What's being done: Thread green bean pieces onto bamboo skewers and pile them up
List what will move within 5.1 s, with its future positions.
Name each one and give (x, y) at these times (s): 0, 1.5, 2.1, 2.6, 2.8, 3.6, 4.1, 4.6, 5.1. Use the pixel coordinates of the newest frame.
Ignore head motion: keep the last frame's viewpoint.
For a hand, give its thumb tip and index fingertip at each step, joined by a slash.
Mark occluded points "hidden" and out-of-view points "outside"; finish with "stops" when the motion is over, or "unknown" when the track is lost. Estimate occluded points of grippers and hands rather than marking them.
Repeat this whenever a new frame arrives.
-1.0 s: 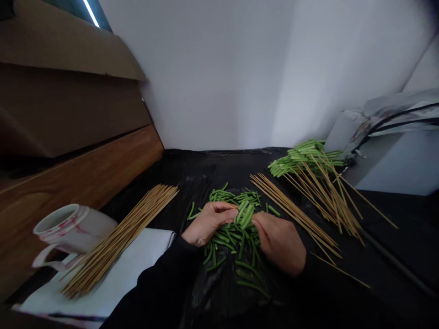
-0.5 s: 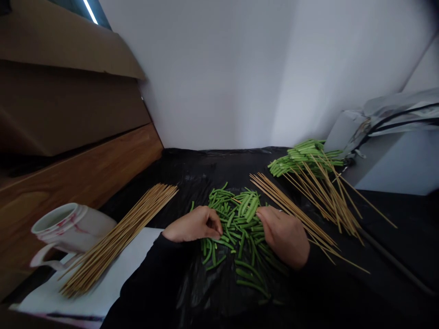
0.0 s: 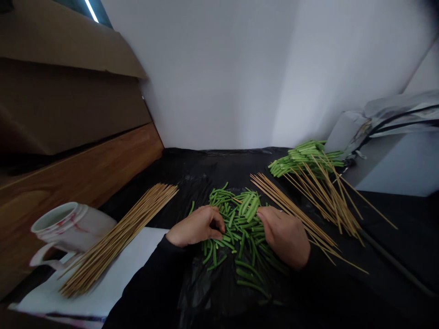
bamboo skewer with green beans: (253, 208) (250, 213) (250, 215) (249, 217) (249, 217) (248, 217) (254, 208) stops
green bean piece: (223, 234) (226, 198) (230, 200) (232, 206) (233, 208) (236, 212) (241, 202) stops
green bean piece: hidden hidden hidden hidden hidden hidden (233, 220) (232, 214) (226, 201)
left hand: (225, 238)/(225, 234) (227, 202)/(226, 197) (230, 206)/(230, 200) (233, 209)/(232, 203) (234, 211)/(234, 206) (237, 215)/(237, 209) (238, 219)/(229, 220) (235, 213)/(232, 215) (228, 200)/(229, 197)
right hand: (262, 215)/(258, 219) (262, 219)/(254, 220) (262, 222)/(256, 226) (259, 223)/(256, 231) (259, 224)/(256, 231) (258, 224)/(254, 231) (263, 215)/(261, 219) (264, 215)/(259, 217) (262, 218)/(258, 221)

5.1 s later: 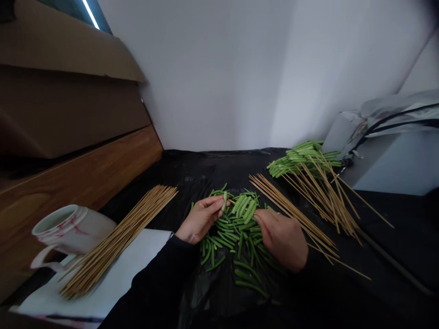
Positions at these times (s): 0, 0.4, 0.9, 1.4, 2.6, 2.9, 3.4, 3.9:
bamboo skewer with green beans: (250, 211) (249, 213) (249, 215) (249, 217) (248, 220) (248, 220) (246, 215) (227, 197)
green bean piece: (237, 205) (236, 207) (236, 208) (236, 211) (234, 215) (234, 215) (234, 209) (206, 190)
green bean piece: (224, 202) (226, 201) (226, 201) (228, 204) (230, 210) (231, 210) (230, 204) (202, 187)
left hand: (226, 201)/(228, 198) (226, 201)/(229, 198) (227, 203)/(229, 200) (230, 206)/(231, 203) (231, 212)/(232, 210) (233, 213)/(233, 210) (232, 207)/(232, 204) (203, 186)/(202, 184)
right hand: (260, 218)/(256, 221) (260, 220)/(255, 223) (260, 221)/(256, 226) (260, 223)/(255, 229) (258, 226)/(254, 232) (258, 226)/(254, 232) (257, 223)/(253, 227) (262, 216)/(255, 212)

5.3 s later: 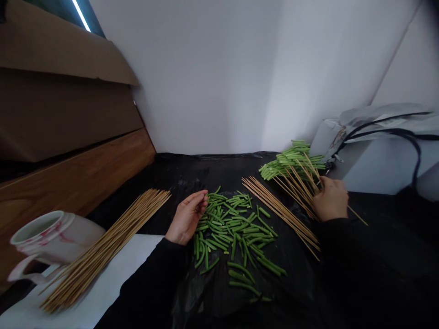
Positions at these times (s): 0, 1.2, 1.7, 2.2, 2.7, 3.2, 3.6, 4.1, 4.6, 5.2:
bamboo skewer: hidden hidden hidden hidden hidden (278, 206) (277, 208) (278, 209) (287, 185) (279, 182)
right hand: (321, 190)/(317, 177) (273, 210)/(279, 213) (276, 205)/(278, 210) (280, 201)/(280, 206) (279, 207)/(277, 209) (280, 207)/(278, 210) (282, 207)/(283, 210) (282, 207)/(284, 209) (288, 188)/(287, 184) (281, 191)/(276, 187)

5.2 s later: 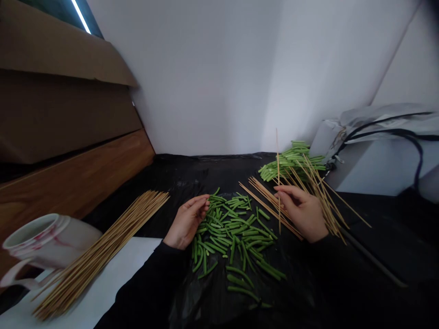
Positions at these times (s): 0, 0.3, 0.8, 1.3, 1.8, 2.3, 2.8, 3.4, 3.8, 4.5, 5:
bamboo skewer: (279, 184) (280, 181) (259, 204) (259, 206) (257, 209) (254, 213) (253, 214) (251, 213) (247, 211) (241, 216) (241, 216)
green bean piece: hidden hidden hidden hidden hidden hidden hidden (194, 216) (209, 202) (216, 206) (217, 205)
left hand: (208, 200)/(209, 196) (208, 199)/(209, 197) (212, 202)/(213, 200) (216, 214)/(219, 208) (212, 202)/(213, 199) (205, 213)/(202, 215) (201, 199)/(202, 204) (194, 217)/(192, 218) (210, 203)/(212, 199) (216, 209)/(217, 203) (217, 211)/(216, 204)
right hand: (280, 193)/(276, 188) (278, 198)/(271, 190) (270, 209)/(260, 200) (269, 213)/(263, 209) (267, 214)/(264, 217) (263, 218)/(261, 222) (262, 218)/(260, 222) (262, 218)/(255, 216) (258, 219)/(249, 213) (256, 224)/(244, 213) (256, 224)/(244, 214)

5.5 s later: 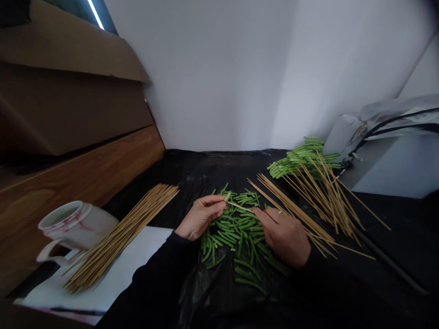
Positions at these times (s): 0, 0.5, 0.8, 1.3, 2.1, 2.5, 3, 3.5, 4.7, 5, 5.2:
bamboo skewer: (250, 212) (251, 213) (250, 214) (252, 215) (252, 216) (252, 217) (251, 217) (250, 218) (251, 216) (260, 208) (259, 209)
green bean piece: (227, 198) (227, 199) (228, 200) (230, 201) (232, 203) (233, 204) (236, 206) (239, 208) (247, 210) (255, 205) (255, 205)
left hand: (226, 204)/(226, 198) (227, 204)/(225, 199) (227, 205)/(226, 200) (229, 207)/(227, 201) (231, 210)/(229, 204) (233, 210)/(231, 204) (235, 212)/(233, 206) (239, 215)/(236, 210) (244, 217)/(242, 212) (216, 194)/(217, 194) (222, 203)/(221, 204)
right hand: (265, 220)/(253, 209) (265, 222)/(253, 211) (264, 223)/(252, 213) (264, 223)/(253, 219) (263, 222)/(255, 226) (261, 223)/(256, 230) (259, 222)/(256, 230) (257, 222)/(256, 231) (258, 221)/(251, 217) (267, 215)/(260, 211) (267, 215)/(259, 211)

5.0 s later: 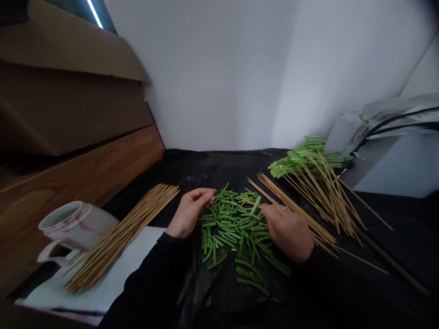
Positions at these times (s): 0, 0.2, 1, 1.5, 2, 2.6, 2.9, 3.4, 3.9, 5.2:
bamboo skewer: (261, 207) (260, 208) (257, 210) (260, 208) (255, 212) (253, 213) (252, 214) (253, 214) (253, 214) (257, 210)
green bean piece: (256, 205) (256, 205) (253, 209) (256, 205) (250, 212) (250, 214) (248, 214) (249, 214) (249, 213) (253, 208)
green bean piece: hidden hidden (211, 221) (221, 203) (225, 200) (227, 201) (228, 202) (229, 203) (229, 203) hidden
left hand: (217, 194)/(218, 194) (223, 203)/(222, 204) (212, 220)/(208, 219) (223, 205)/(221, 204) (226, 202)/(229, 199) (228, 206)/(226, 200) (230, 209)/(228, 202) (228, 205)/(229, 200) (229, 205)/(230, 199) (223, 246)/(226, 244)
right hand: (269, 214)/(261, 210) (268, 215)/(260, 211) (265, 216)/(259, 214) (266, 213)/(260, 210) (263, 219)/(253, 211) (264, 220)/(252, 210) (263, 221)/(251, 211) (264, 220)/(252, 210) (263, 220)/(252, 210) (266, 217)/(256, 207)

